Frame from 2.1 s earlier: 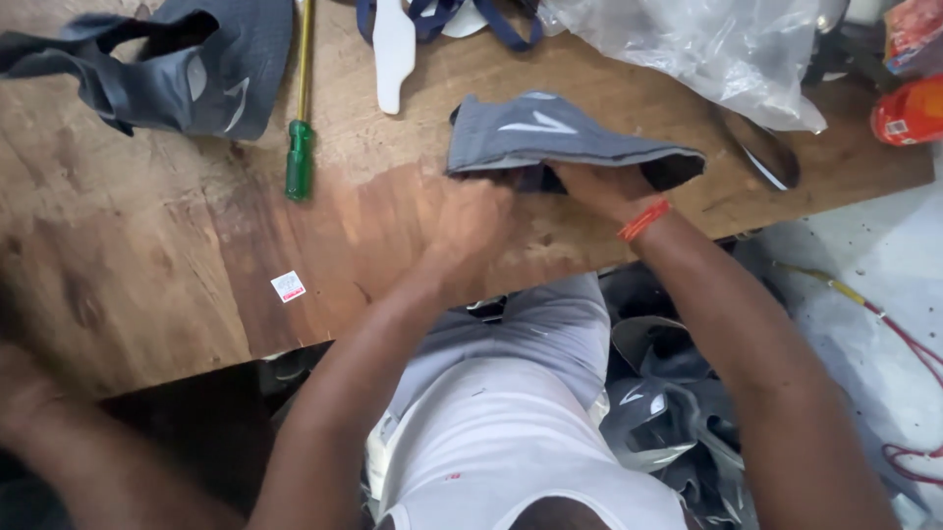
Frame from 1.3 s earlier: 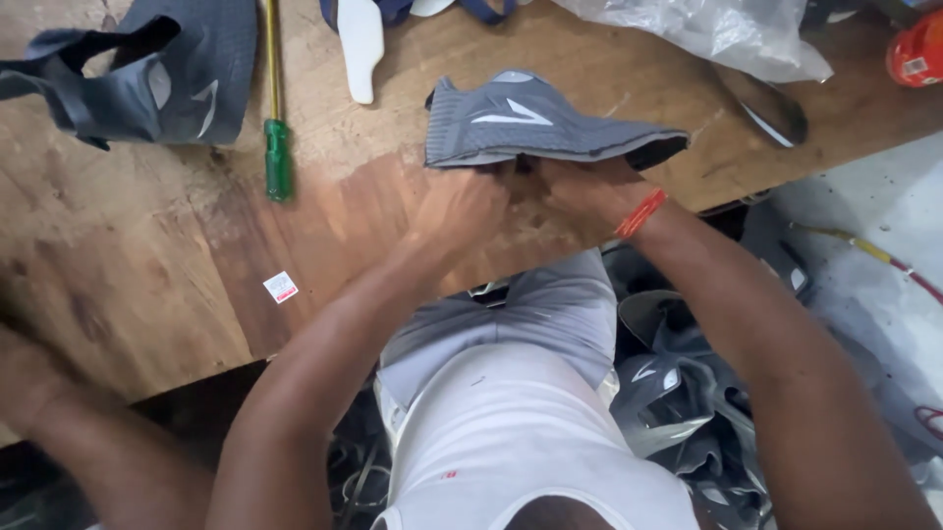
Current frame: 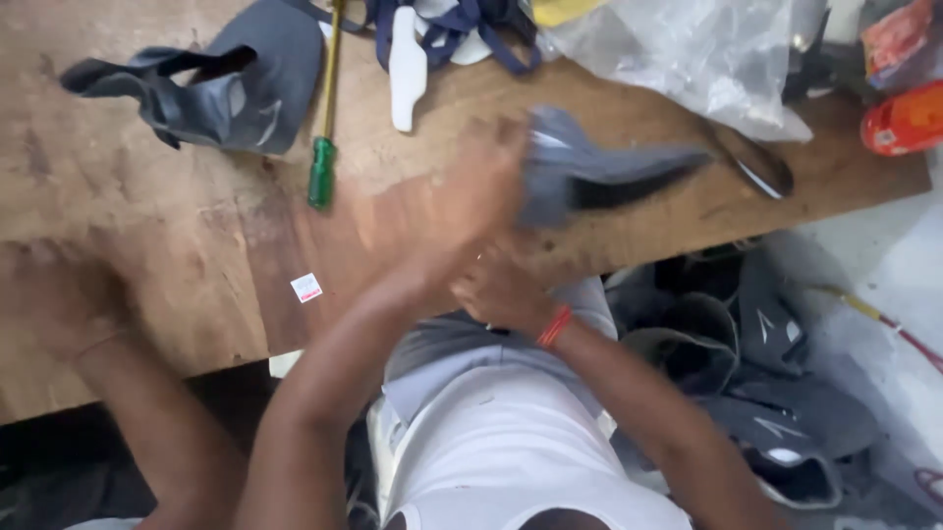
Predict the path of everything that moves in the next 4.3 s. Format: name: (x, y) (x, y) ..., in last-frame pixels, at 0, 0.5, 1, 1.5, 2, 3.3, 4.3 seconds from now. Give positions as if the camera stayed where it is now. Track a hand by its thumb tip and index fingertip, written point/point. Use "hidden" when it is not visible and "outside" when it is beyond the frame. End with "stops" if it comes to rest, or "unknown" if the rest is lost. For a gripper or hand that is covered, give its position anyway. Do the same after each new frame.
grey shoe upper with white logo: (228, 91) (210, 87) (327, 36) (559, 282) (545, 272) (532, 110) (525, 110)
left hand: (525, 182)/(540, 131) (304, 71)/(294, 63) (320, 74)/(304, 89) (529, 219)/(501, 150) (445, 156)/(447, 129) (504, 171)/(505, 154) (531, 193)/(521, 148)
right hand: (467, 278)/(454, 252) (468, 263)/(455, 247) (505, 242)/(513, 201) (588, 246)/(591, 199) (577, 220)/(565, 178) (540, 171)/(542, 144) (517, 154)/(521, 152)

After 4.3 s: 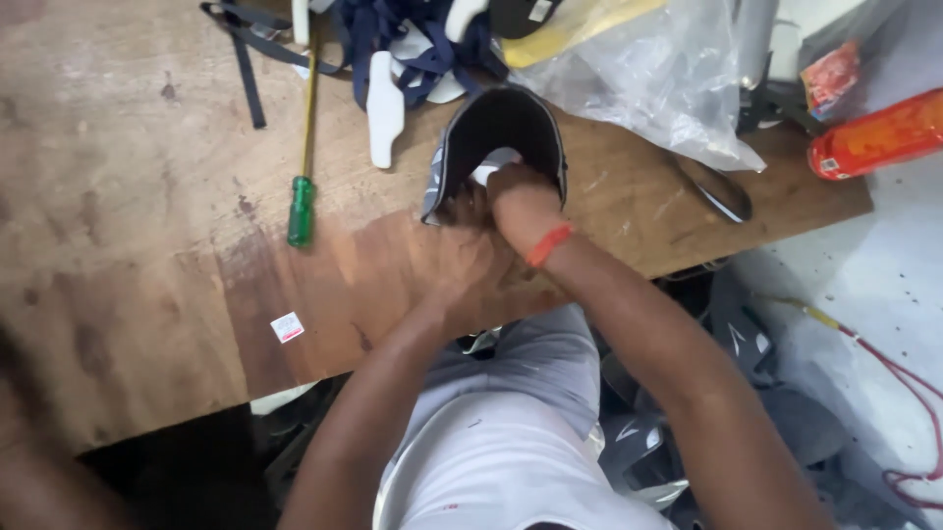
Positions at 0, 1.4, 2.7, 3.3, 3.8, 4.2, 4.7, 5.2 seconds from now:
grey shoe upper with white logo: (497, 152) (492, 182) (502, 184) (492, 153) (503, 177) (500, 174) (512, 189) (504, 191)
left hand: (506, 225)/(495, 184) (509, 223)/(505, 195) (494, 239)/(506, 208) (466, 199)/(478, 180) (488, 253)/(496, 219) (487, 205)/(491, 185) (500, 245)/(512, 212) (482, 279)/(491, 245)
right hand: (491, 189)/(494, 187) (509, 193)/(494, 169) (502, 217)/(497, 201) (520, 218)/(508, 204) (516, 232)/(514, 215) (527, 239)/(513, 213) (534, 250)/(520, 209) (538, 221)/(529, 198)

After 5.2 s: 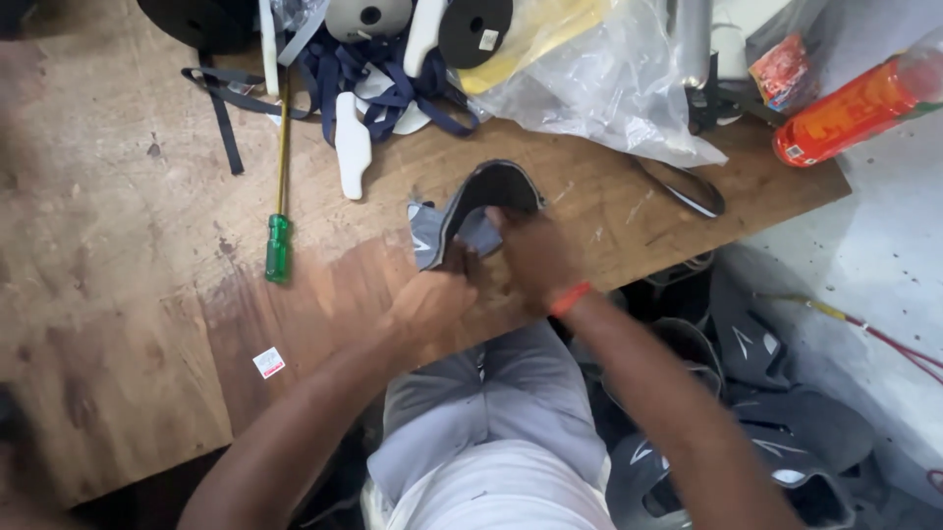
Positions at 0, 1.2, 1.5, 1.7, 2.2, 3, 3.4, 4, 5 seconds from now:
grey shoe upper with white logo: (469, 213) (409, 204) (427, 234) (437, 222) (437, 221) (437, 219) (441, 227) (412, 232) (500, 198)
left hand: (456, 301)/(463, 268) (429, 230)/(435, 217) (427, 206)/(434, 189) (429, 210)/(437, 190) (440, 231)/(449, 206) (440, 238)/(446, 207) (441, 255)/(440, 220) (457, 274)/(469, 242) (454, 232)/(452, 214)
right hand: (502, 239)/(493, 218) (454, 220)/(457, 210) (471, 257)/(467, 242) (472, 254)/(466, 235) (478, 255)/(479, 243) (469, 264)/(471, 235) (462, 262)/(459, 231) (462, 207)/(427, 180) (485, 215)/(473, 200)

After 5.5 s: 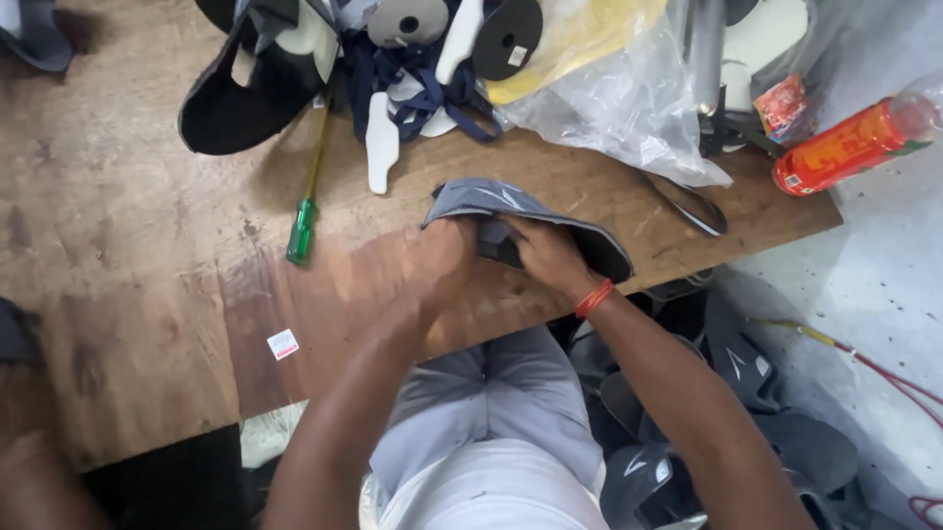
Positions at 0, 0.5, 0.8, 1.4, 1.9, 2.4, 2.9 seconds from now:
grey shoe upper with white logo: (516, 211) (525, 207) (519, 206) (518, 218) (511, 221) (519, 215) (536, 217)
left hand: (471, 229)/(476, 205) (477, 240)/(479, 215) (471, 255)/(487, 223) (477, 281)/(468, 284) (491, 291)/(491, 234) (508, 321)/(495, 263) (497, 247)/(506, 204)
right hand: (514, 232)/(499, 210) (508, 232)/(506, 198) (510, 221)/(504, 197) (507, 222)/(504, 199) (517, 267)/(498, 246) (513, 235)/(498, 214) (490, 272)/(485, 247)

